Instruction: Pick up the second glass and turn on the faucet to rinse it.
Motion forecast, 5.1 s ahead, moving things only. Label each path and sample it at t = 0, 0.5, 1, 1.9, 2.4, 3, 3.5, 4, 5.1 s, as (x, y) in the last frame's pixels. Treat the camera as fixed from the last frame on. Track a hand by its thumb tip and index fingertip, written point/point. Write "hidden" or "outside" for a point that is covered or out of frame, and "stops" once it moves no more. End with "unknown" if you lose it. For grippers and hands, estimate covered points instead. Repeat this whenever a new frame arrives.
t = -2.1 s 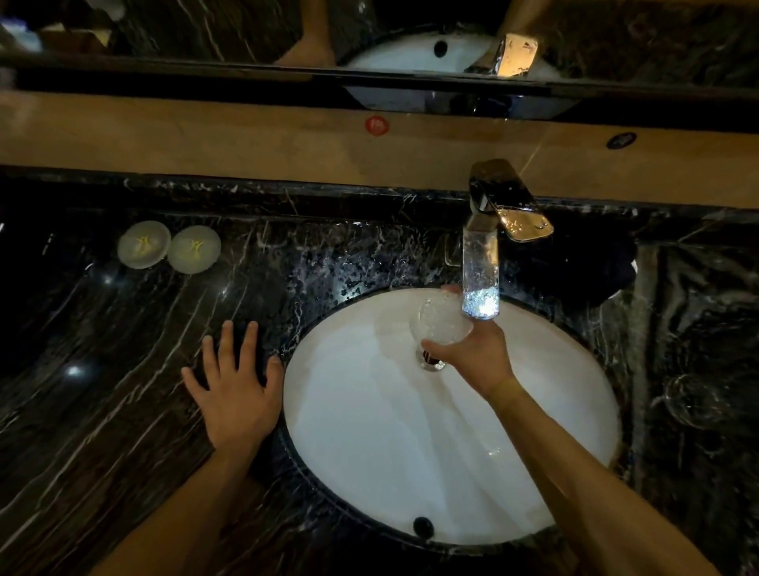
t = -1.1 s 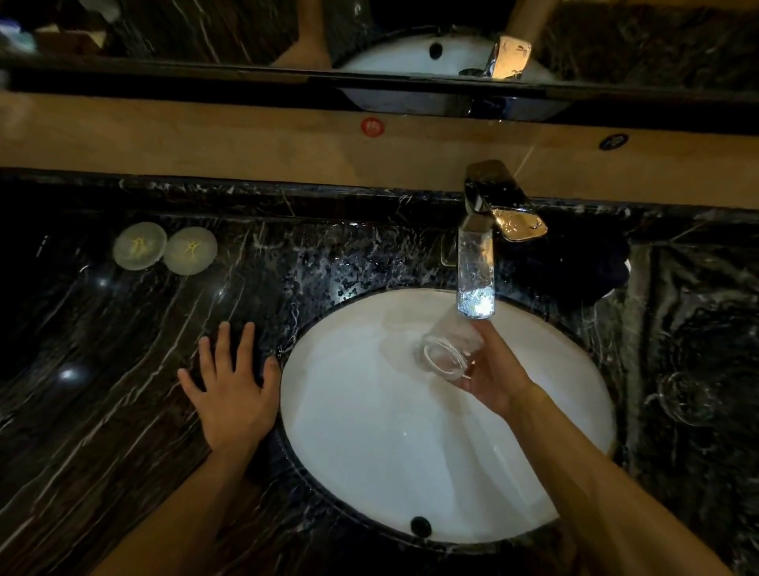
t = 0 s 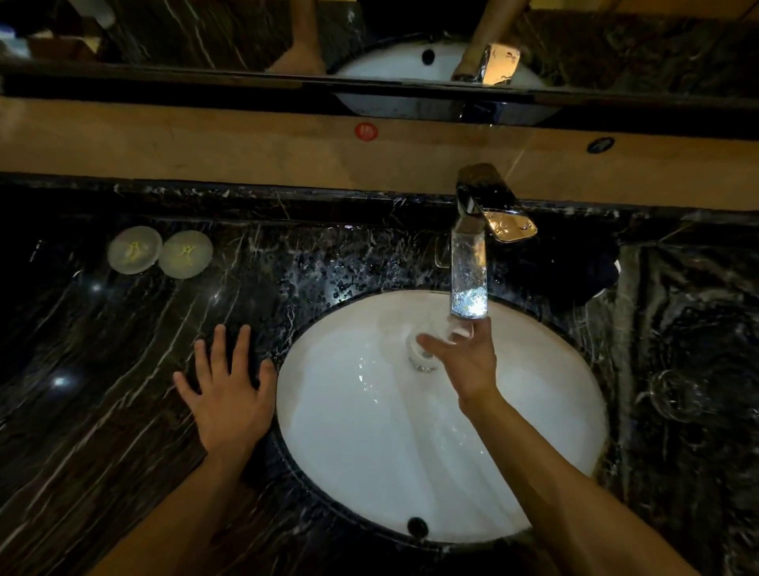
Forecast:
clear drinking glass: (441, 341) (440, 347) (452, 351) (449, 352) (444, 349) (433, 354) (452, 335) (523, 378) (581, 436)
left hand: (265, 362)/(241, 330) (265, 361)/(240, 330) (266, 362)/(242, 330) (266, 362)/(242, 330) (264, 362)/(242, 331) (265, 361)/(241, 330) (265, 363)/(241, 330) (278, 355)/(253, 322) (493, 505)/(465, 432)
right hand: (419, 331)/(460, 309) (423, 367)/(439, 323) (437, 367)/(452, 323) (432, 371)/(456, 322) (427, 368)/(453, 320) (424, 350)/(432, 328) (464, 308)/(433, 325) (503, 368)/(550, 344) (563, 455)/(544, 395)

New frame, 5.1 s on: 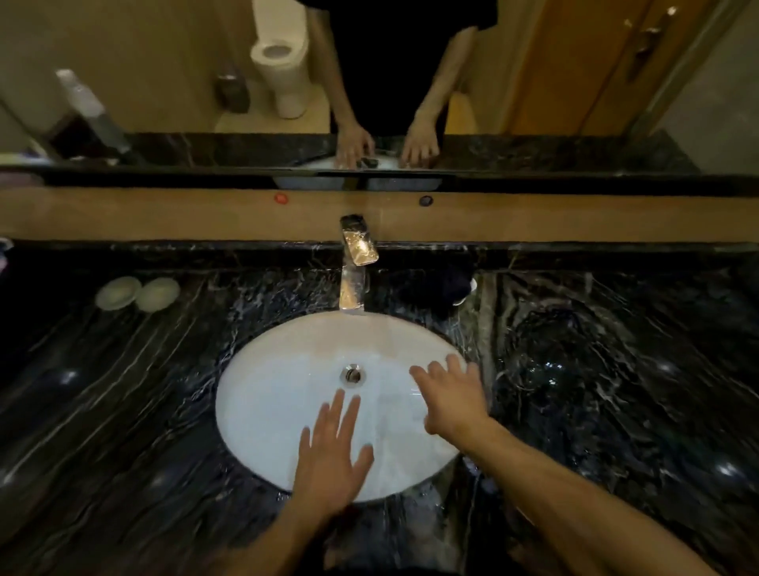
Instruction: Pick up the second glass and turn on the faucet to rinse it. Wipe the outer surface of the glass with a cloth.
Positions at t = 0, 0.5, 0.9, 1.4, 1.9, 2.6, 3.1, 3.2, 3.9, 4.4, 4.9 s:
clear drinking glass: (441, 395) (466, 405) (607, 425) (619, 427) (619, 427) (619, 427) hidden hidden hidden hidden hidden
clear drinking glass: (524, 373) (524, 373) (524, 373) (524, 373) (524, 373) (542, 357) (569, 372) (576, 387) (608, 420) (599, 419) (603, 390)
dark cloth: (441, 287) (441, 287) (441, 287) (441, 287) (448, 281) (457, 263) (509, 346) (550, 370) (585, 428) (598, 424) (600, 393)
left hand: (371, 446)/(355, 398) (434, 485)/(401, 446) (492, 481)/(465, 435) (494, 466)/(468, 428) (462, 307)/(447, 266) (460, 266)/(454, 243) (533, 360)/(524, 296) (579, 396)/(593, 343) (630, 481)/(644, 401) (644, 456)/(654, 402) (663, 430)/(645, 361)
right hand: (430, 411)/(415, 369) (469, 425)/(436, 385) (584, 454)/(599, 401) (591, 436)/(639, 371) (509, 380)/(567, 338) (523, 367)/(557, 335) (567, 406)/(594, 338) (579, 424)/(596, 350) (626, 462)/(608, 374) (634, 458)/(590, 372) (649, 340)/(623, 354)

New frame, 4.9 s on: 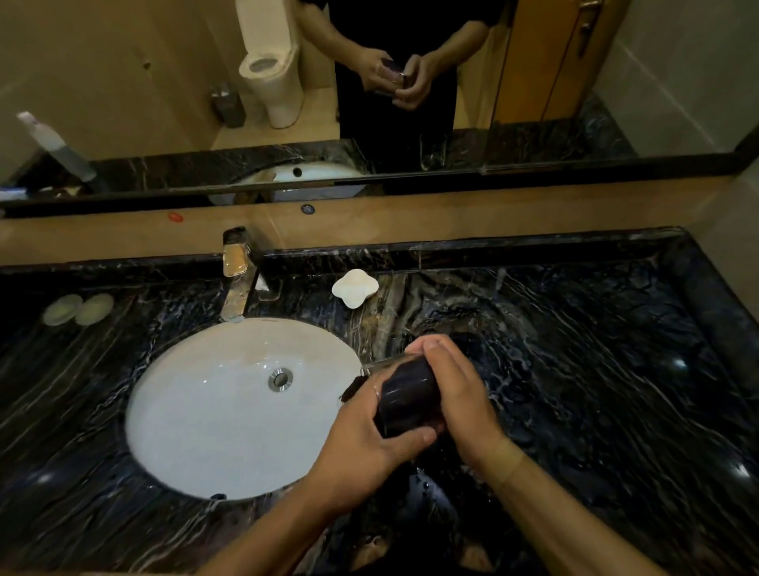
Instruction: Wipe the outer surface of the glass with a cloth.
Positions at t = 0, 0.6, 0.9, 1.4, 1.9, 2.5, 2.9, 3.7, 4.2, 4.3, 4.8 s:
clear drinking glass: (409, 392) (402, 366) (419, 383) (423, 387) (428, 407) (431, 397) (433, 393) (425, 418) (414, 380) (421, 399) (416, 379)
dark cloth: (406, 395) (398, 366) (421, 382) (421, 387) (403, 387) (410, 391) (423, 388) (427, 422) (415, 378) (428, 401) (413, 379)
left hand: (433, 432)/(424, 363) (424, 382)/(418, 353) (451, 415)/(437, 353) (418, 417)/(443, 362) (426, 435)/(449, 404) (395, 395)/(420, 384) (422, 414)/(437, 378) (411, 435)/(442, 400) (436, 410)/(423, 356) (415, 425)/(435, 376) (443, 413)/(428, 367)
right hand: (423, 343)/(406, 357) (428, 340)/(410, 330) (442, 339)/(418, 349) (432, 343)/(405, 356) (421, 361)/(419, 397) (419, 363)/(407, 401) (424, 353)/(401, 387) (407, 368)/(412, 415) (426, 337)/(410, 357) (413, 357)/(411, 398) (432, 347)/(416, 356)

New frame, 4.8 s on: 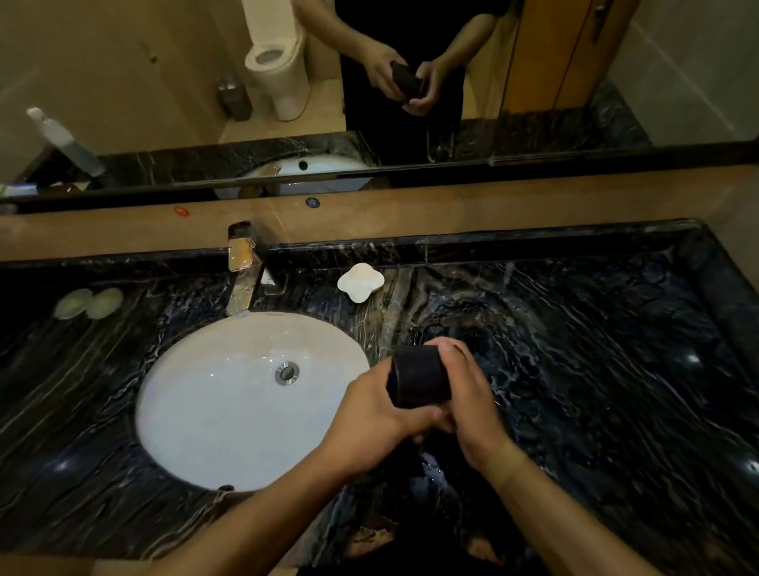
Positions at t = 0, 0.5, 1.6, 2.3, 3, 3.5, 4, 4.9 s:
clear drinking glass: (421, 375) (421, 378) (430, 386) (416, 392) (445, 374) (414, 388) (424, 381) (426, 384)
dark cloth: (417, 375) (409, 376) (436, 385) (415, 395) (386, 359) (379, 361) (386, 357) (388, 360)
left hand: (447, 410)/(433, 363) (433, 406)/(427, 369) (452, 419)/(444, 361) (441, 426)/(426, 385) (409, 367)/(385, 318) (374, 340)/(390, 334) (408, 354)/(403, 322) (410, 356)/(406, 320)
right hand: (437, 342)/(421, 352) (430, 356)/(421, 341) (441, 339)/(423, 367) (406, 429)/(394, 344) (450, 334)/(432, 334) (419, 344)/(409, 337) (413, 333)/(412, 341) (410, 341)/(403, 341)

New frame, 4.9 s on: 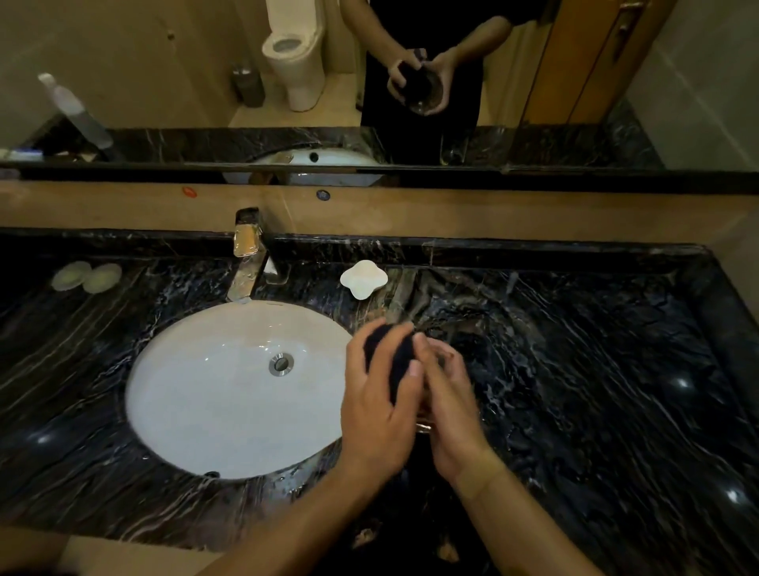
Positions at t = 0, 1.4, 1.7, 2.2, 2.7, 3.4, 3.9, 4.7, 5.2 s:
clear drinking glass: (427, 386) (419, 360) (418, 365) (420, 371) (433, 358) (426, 380) (433, 372) (403, 367) (395, 397)
dark cloth: (391, 359) (400, 391) (387, 363) (378, 343) (420, 398) (382, 344) (417, 380) (388, 413) (374, 436)
left hand: (414, 357)/(413, 320) (437, 405)/(435, 365) (412, 369)/(409, 329) (379, 324)/(383, 295) (447, 416)/(442, 371) (399, 338)/(401, 303) (435, 384)/(436, 344) (385, 355)/(420, 358) (384, 381)/(404, 386)
right hand: (415, 341)/(406, 341) (442, 322)/(402, 343) (445, 334)/(410, 333) (424, 343)/(409, 329) (456, 325)/(426, 334) (426, 328)/(417, 322) (457, 322)/(410, 337) (364, 400)/(408, 321) (360, 427)/(400, 351)

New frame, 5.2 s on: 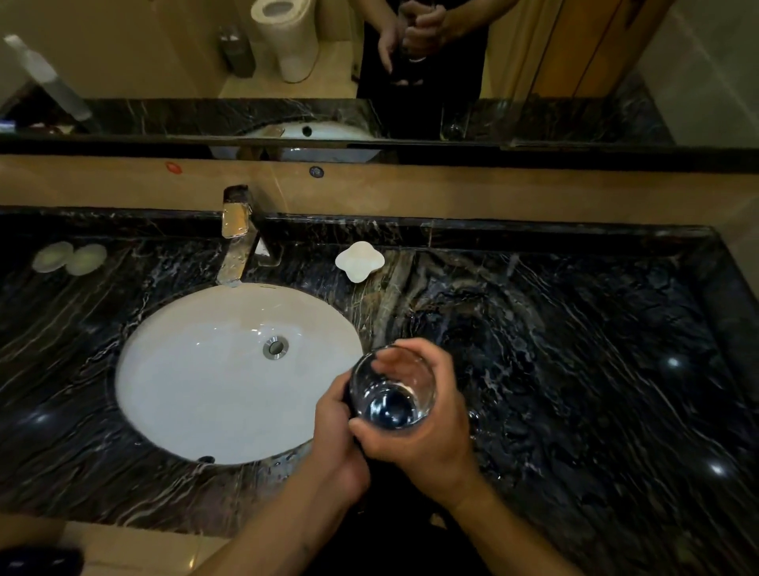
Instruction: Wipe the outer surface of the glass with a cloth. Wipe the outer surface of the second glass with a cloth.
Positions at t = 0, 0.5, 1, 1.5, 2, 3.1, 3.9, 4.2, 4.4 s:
clear drinking glass: hidden (473, 418) (473, 418) (473, 418) (472, 418) (449, 412) (438, 382) (441, 417) (435, 412)
clear drinking glass: (393, 390) (458, 331) (514, 330) stops
dark cloth: (370, 428) (379, 426) (392, 420) (389, 420) (389, 420) (442, 418) (435, 382) (447, 420) (441, 415)
left hand: (380, 370)/(402, 376) (375, 381)/(401, 382) (408, 429)/(409, 397) (406, 424)/(406, 394) (395, 422)/(389, 392) (454, 466)/(462, 389) (458, 416)/(454, 363) (415, 445)/(468, 392) (409, 433)/(454, 393)
right hand: (356, 420)/(398, 340) (414, 351)/(455, 293) (482, 340)/(523, 310) (528, 343)/(553, 332) (444, 441)/(480, 386) (440, 442)/(443, 369) (479, 354)/(447, 348) (444, 358)/(445, 395) (437, 345)/(417, 394)

